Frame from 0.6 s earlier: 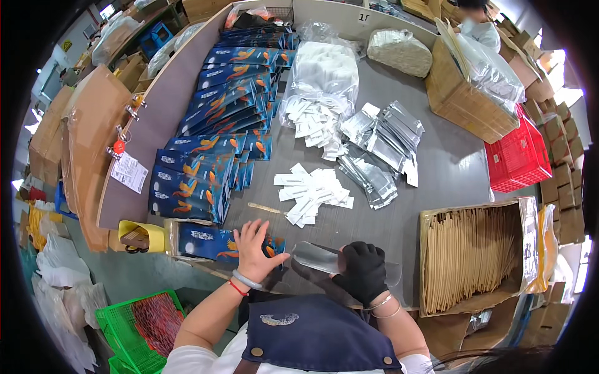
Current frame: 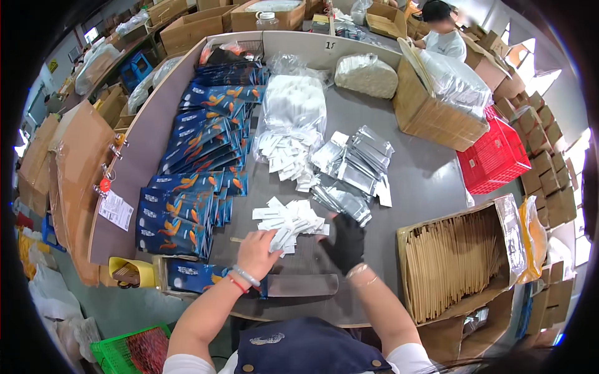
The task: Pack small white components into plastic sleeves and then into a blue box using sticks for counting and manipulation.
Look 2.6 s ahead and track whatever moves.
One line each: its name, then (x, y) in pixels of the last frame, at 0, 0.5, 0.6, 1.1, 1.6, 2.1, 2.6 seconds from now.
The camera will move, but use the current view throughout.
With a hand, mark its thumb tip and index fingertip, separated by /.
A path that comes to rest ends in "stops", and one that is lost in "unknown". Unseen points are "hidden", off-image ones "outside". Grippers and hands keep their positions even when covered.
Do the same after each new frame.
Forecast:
stack of silvery plastic sleeves: (341, 202) (324, 204) (322, 216) (335, 237) stops
small pile of white packets: (289, 221) (288, 219) (284, 220) (276, 223) stops
white packet with clear sleeve: hidden hidden hidden (335, 245) (326, 251) (303, 285) (301, 287)
thin wooden sticks: hidden hidden hidden hidden hidden (475, 257) (305, 282)
left hand: (279, 254)/(273, 233) (254, 233)/(257, 227) (250, 232)/(251, 228) (323, 245)/(327, 236) (316, 259)/(319, 249) (290, 288)/(289, 277) (276, 302)/(277, 274)
right hand: (317, 242)/(329, 218) (333, 226)/(339, 202) (333, 236)/(336, 212) (407, 268)/(418, 253) (445, 283)/(451, 281) (459, 283)/(459, 281) (333, 287)/(331, 279)

